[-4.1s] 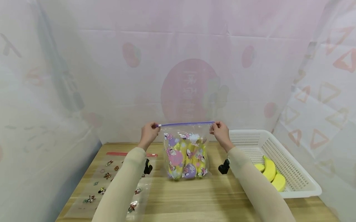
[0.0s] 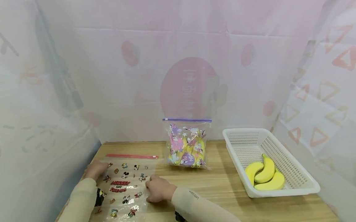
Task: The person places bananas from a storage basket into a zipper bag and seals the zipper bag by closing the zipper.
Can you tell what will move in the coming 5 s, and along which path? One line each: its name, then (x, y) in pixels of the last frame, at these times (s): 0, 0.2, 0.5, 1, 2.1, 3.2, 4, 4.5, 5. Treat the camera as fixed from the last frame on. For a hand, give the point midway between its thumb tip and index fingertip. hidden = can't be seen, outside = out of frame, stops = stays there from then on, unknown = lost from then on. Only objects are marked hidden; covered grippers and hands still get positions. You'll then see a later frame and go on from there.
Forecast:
red-zipper Mickey Mouse bag: (121, 186) (121, 186) (120, 186) (122, 182) (116, 174) (136, 175) (155, 171) (162, 169) (164, 170)
right hand: (143, 194) (143, 194) (143, 194) (143, 193) (147, 161) (156, 165) (171, 165) (174, 162) (175, 164)

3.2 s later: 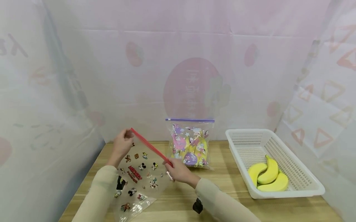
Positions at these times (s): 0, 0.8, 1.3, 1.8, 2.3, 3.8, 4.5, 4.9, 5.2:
red-zipper Mickey Mouse bag: (139, 174) (157, 171) (164, 169) (166, 170) (167, 170) (168, 172) (167, 172) (169, 173) (170, 173)
left hand: (129, 134) (155, 131) (172, 145) (177, 147) (176, 149) (180, 150) (179, 150) (177, 151) (176, 153)
right hand: (159, 164) (173, 165) (177, 162) (178, 164) (177, 163) (181, 164) (184, 163) (188, 162) (190, 161)

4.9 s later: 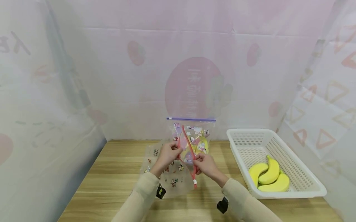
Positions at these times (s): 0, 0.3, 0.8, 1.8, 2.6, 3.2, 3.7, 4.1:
left hand: (177, 150) (176, 152) (175, 151) (165, 151) (163, 150) (170, 148) (171, 148) unknown
right hand: (189, 162) (191, 160) (192, 158) (196, 158) (197, 159) (192, 158) (192, 158) unknown

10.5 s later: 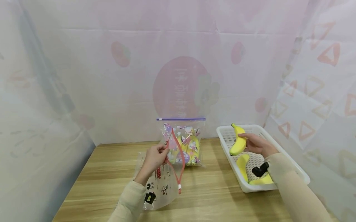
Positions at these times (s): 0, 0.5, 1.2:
yellow banana: (240, 141) (233, 139) (218, 140)
right hand: (232, 136) (225, 134) (211, 134)

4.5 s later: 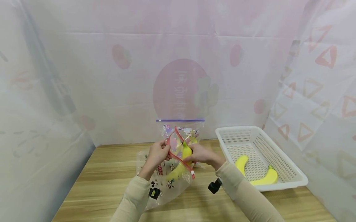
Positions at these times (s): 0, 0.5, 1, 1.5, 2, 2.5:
yellow banana: (183, 164) (178, 173) (175, 176) stops
right hand: (180, 159) (180, 162) (175, 165) (175, 166) (175, 166) (180, 149)

